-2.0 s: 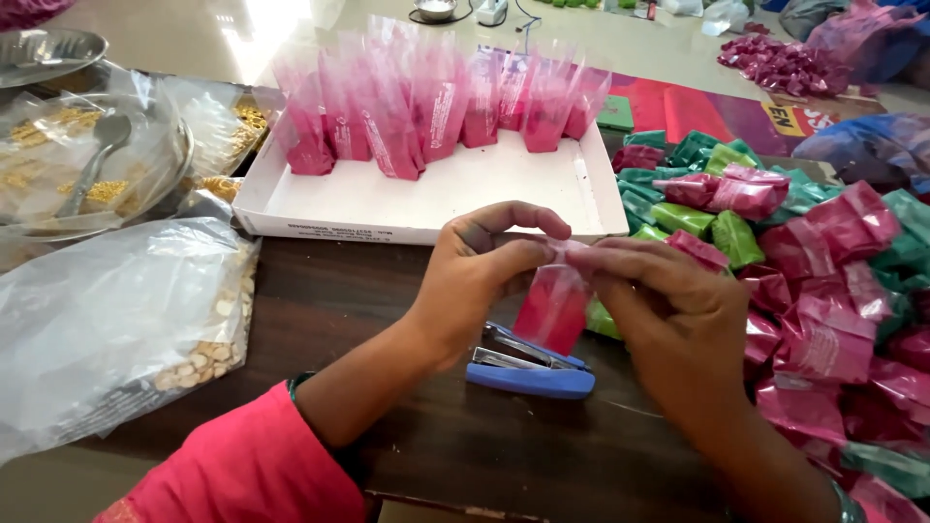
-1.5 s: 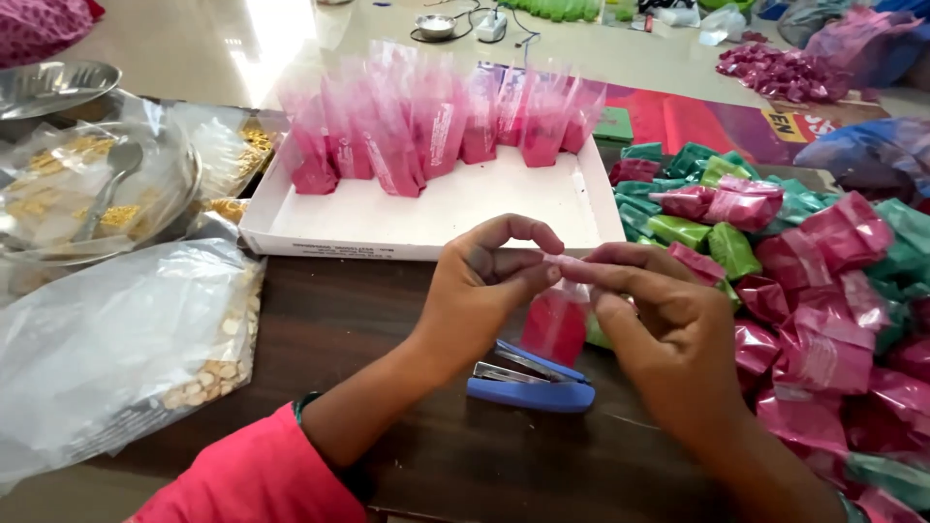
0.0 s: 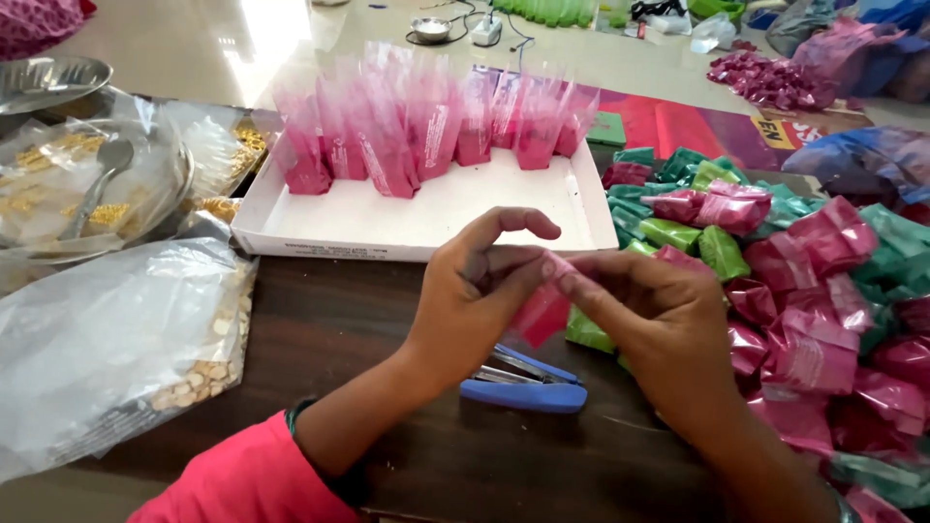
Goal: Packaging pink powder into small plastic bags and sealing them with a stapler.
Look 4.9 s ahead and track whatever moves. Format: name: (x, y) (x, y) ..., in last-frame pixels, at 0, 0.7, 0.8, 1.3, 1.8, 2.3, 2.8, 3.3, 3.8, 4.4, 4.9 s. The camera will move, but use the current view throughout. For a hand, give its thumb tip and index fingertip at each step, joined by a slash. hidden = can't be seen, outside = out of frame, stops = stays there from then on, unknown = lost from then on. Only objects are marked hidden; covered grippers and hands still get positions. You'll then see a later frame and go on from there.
small plastic bag of pink powder: (542, 305) (534, 321) (516, 333) (517, 319) (517, 332) (520, 327) (530, 329) (544, 289) (550, 297) stops
left hand: (544, 270)/(548, 234) (489, 229)/(500, 223) (491, 232)/(502, 228) (500, 238)/(514, 244) (511, 241)/(528, 251) (511, 238)/(533, 250) (517, 240)/(538, 253) (538, 255)/(552, 257) (531, 260)/(546, 257) (519, 249)/(537, 252) (534, 267)/(545, 256)
right hand: (578, 283)/(567, 264) (548, 316)/(547, 296) (543, 319)/(540, 298) (541, 313)/(539, 290) (536, 318)/(533, 302) (538, 317)/(537, 297) (544, 307)/(545, 287) (570, 254)/(563, 246) (580, 266)/(571, 250) (579, 277)/(559, 254) (578, 270)/(570, 254)

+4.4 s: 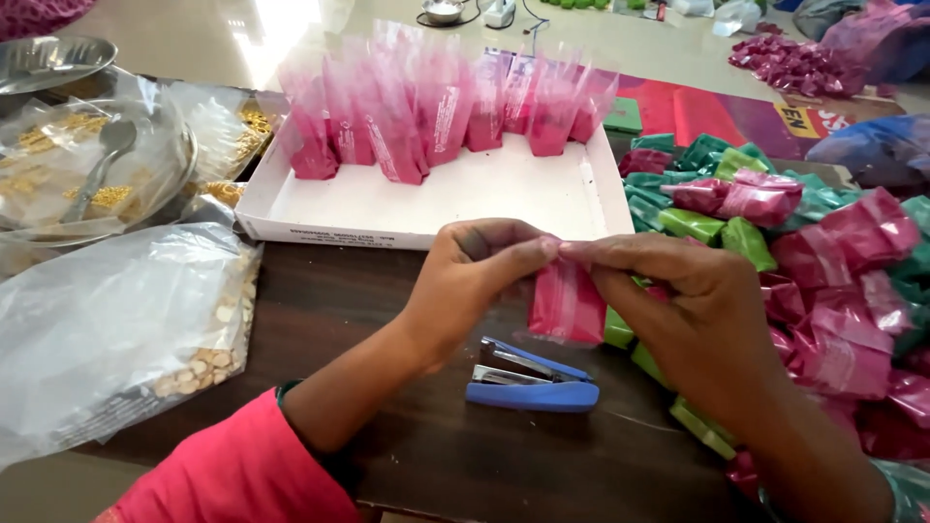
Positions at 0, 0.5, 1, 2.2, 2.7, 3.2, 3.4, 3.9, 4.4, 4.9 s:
small plastic bag of pink powder: (567, 298) (570, 302) (553, 299) (530, 332) (563, 293) (562, 296) (561, 297) (562, 278) (572, 287) (570, 283)
left hand: (538, 245)/(557, 249) (554, 265)/(565, 252) (522, 256)/(544, 256) (513, 250)/(538, 246) (555, 274)/(565, 265) (548, 263)/(564, 269) (541, 261)/(558, 264) (549, 260)/(561, 244) (570, 281)/(570, 250) (563, 274)/(564, 252)
right hand: (602, 276)/(581, 251) (600, 269)/(592, 252) (583, 290)/(580, 272) (546, 317)/(545, 300) (584, 271)/(585, 258) (593, 280)/(588, 253) (596, 286)/(585, 255) (605, 289)/(580, 248) (609, 292)/(606, 260) (603, 286)/(606, 250)

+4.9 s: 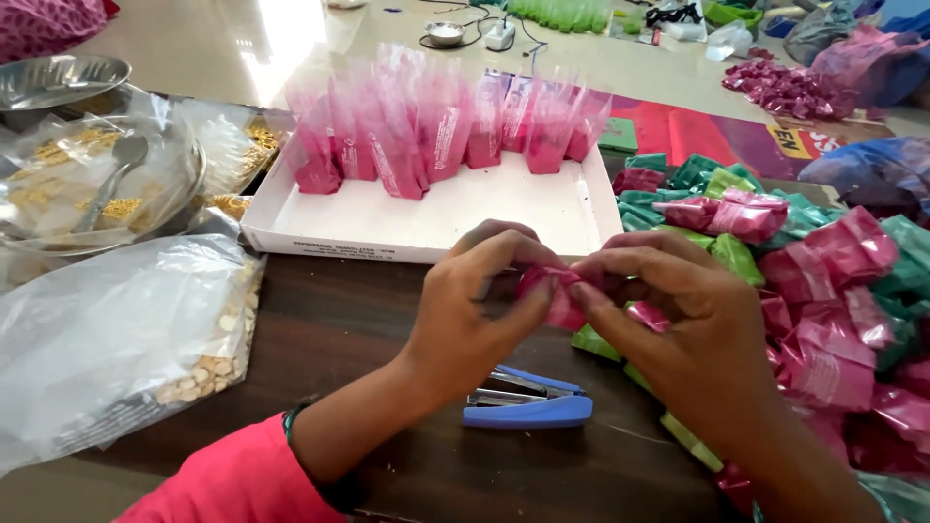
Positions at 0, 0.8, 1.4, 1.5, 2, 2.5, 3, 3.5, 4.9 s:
small plastic bag of pink powder: (554, 295) (525, 264) (470, 240) (468, 238) (493, 264) (501, 265) (498, 270) (499, 268) (468, 252)
blue stapler: (527, 402) (527, 402) (496, 394) (504, 372) (535, 315) (539, 318) (543, 326) (557, 320) (528, 360)
left hand: (546, 286)/(548, 265) (543, 263)/(551, 251) (468, 211)/(487, 216) (464, 207)/(481, 215) (516, 256)/(523, 258) (527, 269)/(533, 265) (526, 268)/(533, 263) (531, 282)/(539, 267) (440, 217)/(469, 223)
right hand: (585, 298)/(588, 263) (559, 286)/(559, 272) (483, 425)/(485, 352) (489, 399)/(491, 336) (531, 344)/(525, 296) (531, 345)/(528, 288) (529, 360)/(539, 281) (543, 348)/(539, 282) (516, 387)/(519, 318)

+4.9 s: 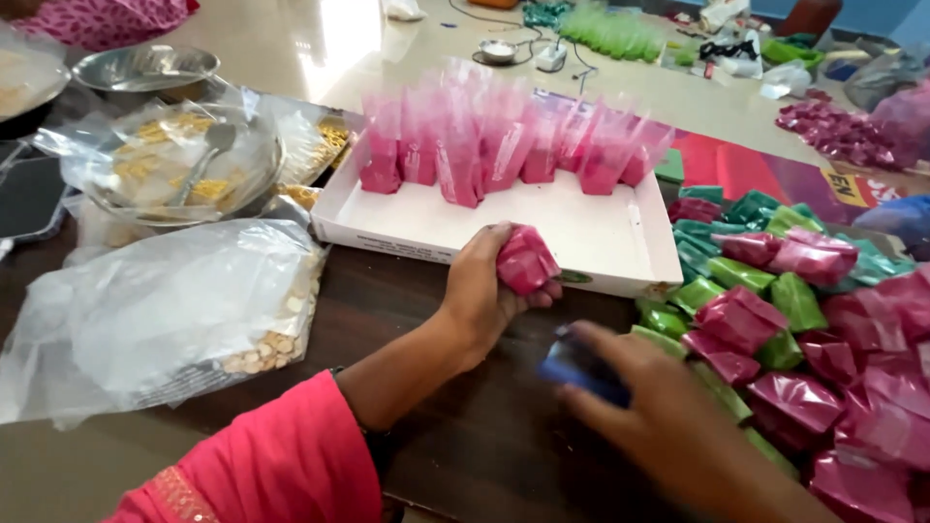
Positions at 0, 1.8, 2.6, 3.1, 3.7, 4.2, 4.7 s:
blue stapler: (584, 369) (577, 394) stops
small plastic bag of pink powder: (604, 158) (604, 158) (618, 170) (536, 319) (551, 307) (593, 248) (628, 228)
left hand: (503, 224)/(529, 232) (578, 305)/(573, 298) (549, 268)/(548, 269) (490, 289)/(500, 282) (520, 345)/(506, 324) (565, 291)/(555, 258) (602, 286)/(597, 268)
right hand: (568, 395)/(573, 329) (902, 271)/(899, 231) (644, 139)/(649, 137) (598, 289)/(593, 266) (558, 344)/(570, 313) (600, 300)/(621, 265) (644, 284)/(658, 257)

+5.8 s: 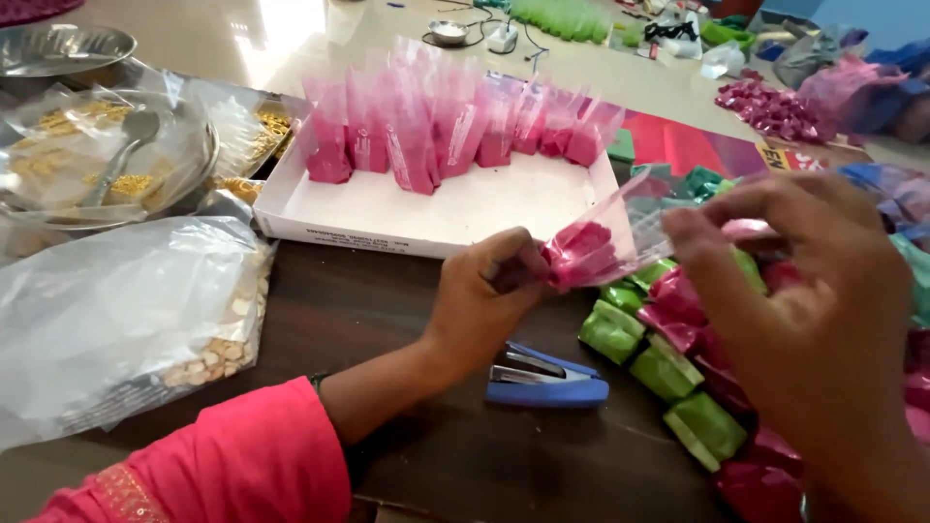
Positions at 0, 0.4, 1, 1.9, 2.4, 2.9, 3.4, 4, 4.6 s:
small plastic bag of pink powder: (596, 245) (592, 247) (579, 232) (599, 236) (593, 250) (583, 279) (588, 291) (572, 315) (566, 306)
left hand: (550, 289)/(538, 279) (556, 287)/(540, 271) (560, 284)/(550, 280) (567, 285)/(563, 265) (567, 290)/(562, 274) (558, 301)/(558, 279) (565, 302)/(561, 274) (561, 276)/(557, 260) (558, 275)/(564, 268)
right hand: (697, 222)/(705, 221) (645, 212)/(663, 219) (674, 180)/(714, 160) (601, 298)/(609, 269) (602, 296)/(611, 275) (601, 300)/(610, 272) (602, 304)/(608, 284) (613, 283)/(615, 273) (598, 293)/(607, 253)

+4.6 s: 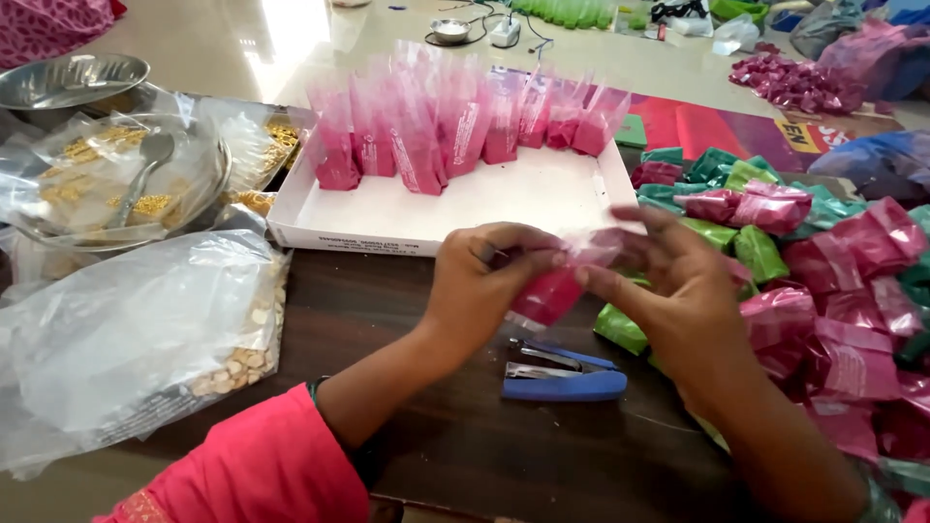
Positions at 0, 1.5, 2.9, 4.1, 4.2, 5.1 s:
small plastic bag of pink powder: (555, 286) (543, 273) (626, 259) (543, 297) (540, 302) (557, 298)
left hand: (551, 256)/(557, 248) (510, 225)/(522, 226) (591, 314)/(583, 236) (537, 250)/(548, 252) (539, 251)/(547, 241) (556, 256)/(548, 220)
right hand: (591, 271)/(598, 230) (582, 291)/(586, 231) (677, 212)/(655, 202) (596, 263)/(590, 236) (596, 264)/(586, 245) (614, 260)/(598, 233)

